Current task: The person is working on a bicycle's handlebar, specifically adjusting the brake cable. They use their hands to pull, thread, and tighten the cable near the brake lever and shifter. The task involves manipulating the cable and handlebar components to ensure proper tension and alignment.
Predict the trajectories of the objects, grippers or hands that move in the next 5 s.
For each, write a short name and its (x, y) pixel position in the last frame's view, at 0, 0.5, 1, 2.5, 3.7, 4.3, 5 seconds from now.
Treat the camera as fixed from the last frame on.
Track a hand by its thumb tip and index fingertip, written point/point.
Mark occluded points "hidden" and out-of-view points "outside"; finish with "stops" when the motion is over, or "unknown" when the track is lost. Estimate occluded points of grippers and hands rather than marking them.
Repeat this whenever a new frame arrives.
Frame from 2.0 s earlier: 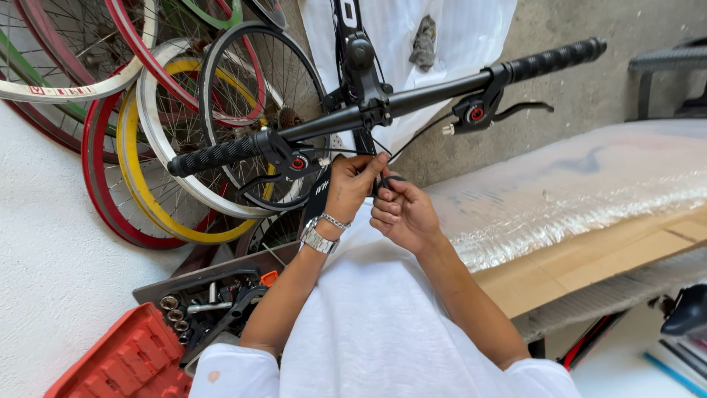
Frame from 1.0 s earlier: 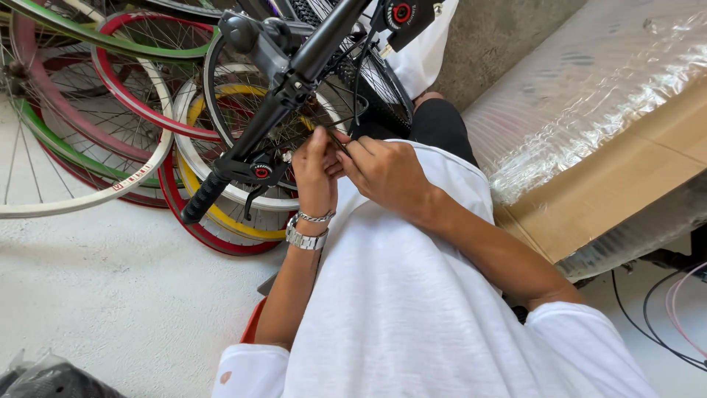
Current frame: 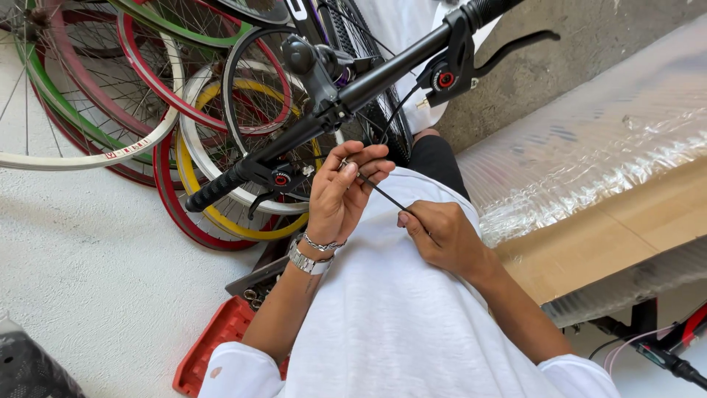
black L-shaped hex key: (386, 196) (360, 175) (345, 170) (347, 174) (350, 172) (345, 175) (344, 178)
left hand: (351, 167)/(359, 143) (336, 135)/(363, 130) (330, 132)/(356, 132) (344, 140)/(357, 132) (336, 139)/(355, 135) stops
right hand: (400, 209)/(409, 229) (371, 192)/(375, 206) (365, 179)/(356, 208) (363, 198)/(371, 203) (386, 175)/(373, 209) (376, 183)/(381, 216) (363, 200)/(381, 209)

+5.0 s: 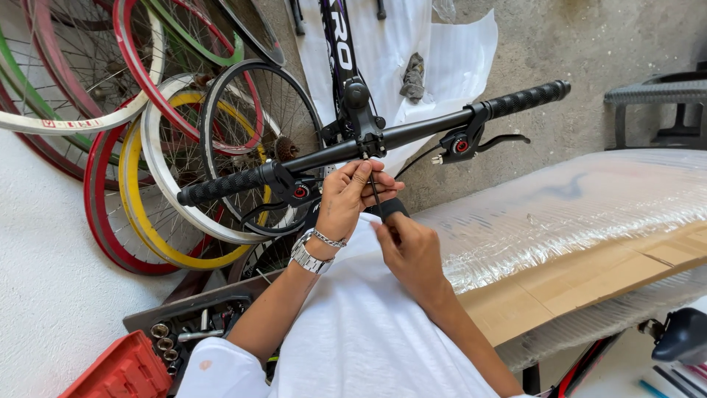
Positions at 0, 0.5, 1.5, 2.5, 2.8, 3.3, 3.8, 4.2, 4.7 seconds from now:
left hand: (367, 162)/(383, 166) (368, 162)/(385, 166) (369, 161)/(388, 166) (374, 163)/(390, 171) (373, 163)/(390, 171) (370, 178)/(388, 180) (334, 219)/(339, 207) (164, 170)/(199, 173) (224, 165)/(206, 202)
right hand: (374, 224)/(386, 235) (380, 232)/(384, 220) (379, 219)/(363, 237) (390, 219)/(415, 238) (384, 218)/(415, 234) (379, 210)/(371, 245) (522, 98)/(512, 93) (524, 89)/(526, 107) (523, 81)/(541, 113)

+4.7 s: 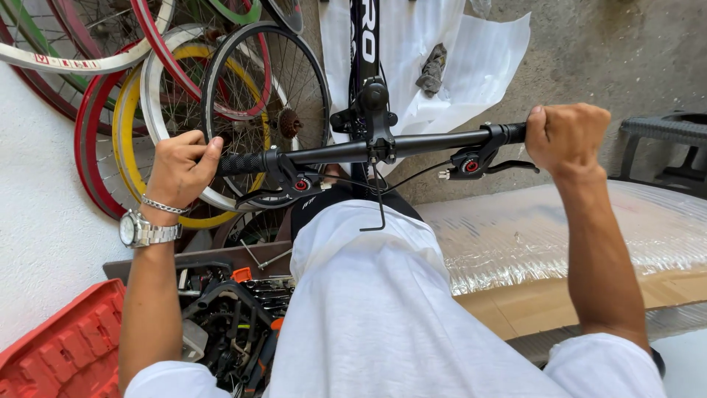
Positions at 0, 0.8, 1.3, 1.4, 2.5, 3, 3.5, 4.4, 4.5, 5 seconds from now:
black bicycle with flat handlebar: (380, 147) (368, 145) (380, 130) (379, 127) (377, 116) (400, 138) stops
black L-shaped hex key: (379, 201) (379, 201) (379, 201) (379, 201) hidden hidden (407, 207) (399, 210) (399, 206) (401, 200)
left hand: (219, 140)/(197, 174) (237, 174)/(222, 170) (261, 171)/(228, 150) (258, 175)/(225, 149) unknown
right hand: (541, 106)/(552, 143) (514, 152)/(524, 151) (511, 151)/(512, 121) (509, 149)/(515, 118) (513, 138)/(518, 122) (496, 196)/(496, 180) (419, 227)/(412, 226) (403, 219)/(399, 241) (402, 219)/(393, 240) (403, 221)/(391, 238)

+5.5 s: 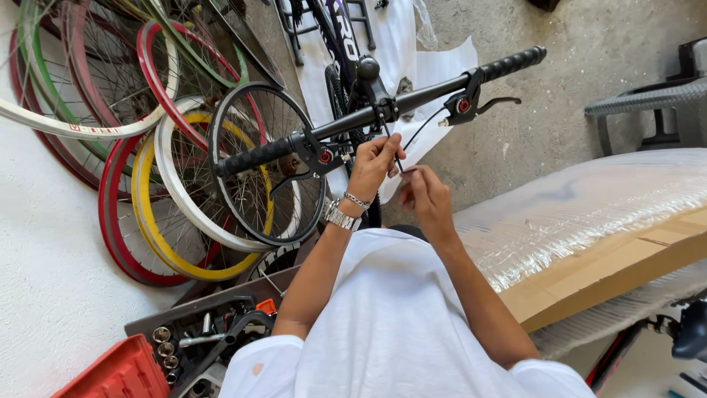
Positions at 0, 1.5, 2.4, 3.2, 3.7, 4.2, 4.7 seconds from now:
left hand: (398, 135)/(404, 158) (401, 136)/(399, 151) (394, 132)/(401, 150) (392, 129)/(398, 152) (395, 127)/(400, 150) (396, 125)/(400, 150) (394, 121)/(391, 148)
right hand: (411, 172)/(400, 182) (410, 162)/(402, 173) (406, 177)/(404, 170) (405, 164)/(401, 185) (397, 162)/(383, 174) (388, 179)/(403, 165) (414, 157)/(393, 169)

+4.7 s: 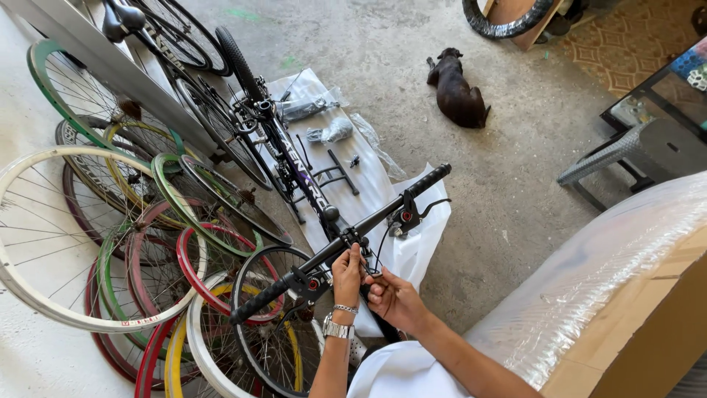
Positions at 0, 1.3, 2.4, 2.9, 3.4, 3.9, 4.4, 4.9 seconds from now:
black L-shaped hex key: (368, 271) (361, 260) (364, 269) (369, 265) (375, 270) (389, 276) (398, 276) (382, 266)
left hand: (355, 244)/(360, 265) (356, 247)/(361, 261) (358, 251)/(363, 266) (361, 249)/(369, 262) (358, 269)/(366, 259) (375, 264)/(379, 247) (378, 261)/(383, 247) (369, 247)/(381, 253)
right hand: (382, 267)/(367, 280) (362, 272)/(367, 281) (360, 290)/(373, 282) (375, 269)/(373, 281) (380, 271)/(390, 290) (407, 283)/(414, 302) (413, 278)/(428, 293) (391, 273)/(404, 288)

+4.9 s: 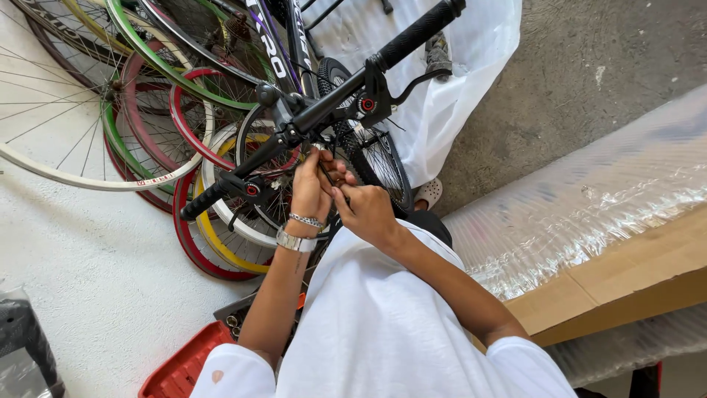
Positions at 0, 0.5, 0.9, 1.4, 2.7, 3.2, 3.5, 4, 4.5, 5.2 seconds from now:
black bicycle with flat handlebar: (291, 133) (291, 131) (291, 130) (292, 132) (314, 126) (299, 131) (297, 130) (298, 134) (290, 136) (287, 133)
black L-shaped hex key: (328, 177) (323, 174) (322, 170) (331, 170) (356, 171) (339, 176) (336, 176) (336, 183) (332, 179) (324, 179)
left hand: (317, 148)/(333, 156) (321, 142)/(332, 152) (320, 139)/(330, 148) (313, 136)/(321, 137) (337, 131)/(341, 133) (330, 136)/(329, 138) (328, 139)/(328, 141) (328, 143)/(328, 147) (318, 145)/(322, 142) (319, 151)/(321, 144)
right hand: (334, 190)/(350, 208) (330, 188)/(343, 206) (328, 184)/(343, 203) (336, 168)/(345, 182) (366, 170)/(360, 186) (345, 186)/(340, 195) (332, 190)/(336, 199) (327, 195)/(346, 207) (345, 181)/(344, 209) (331, 183)/(332, 202)

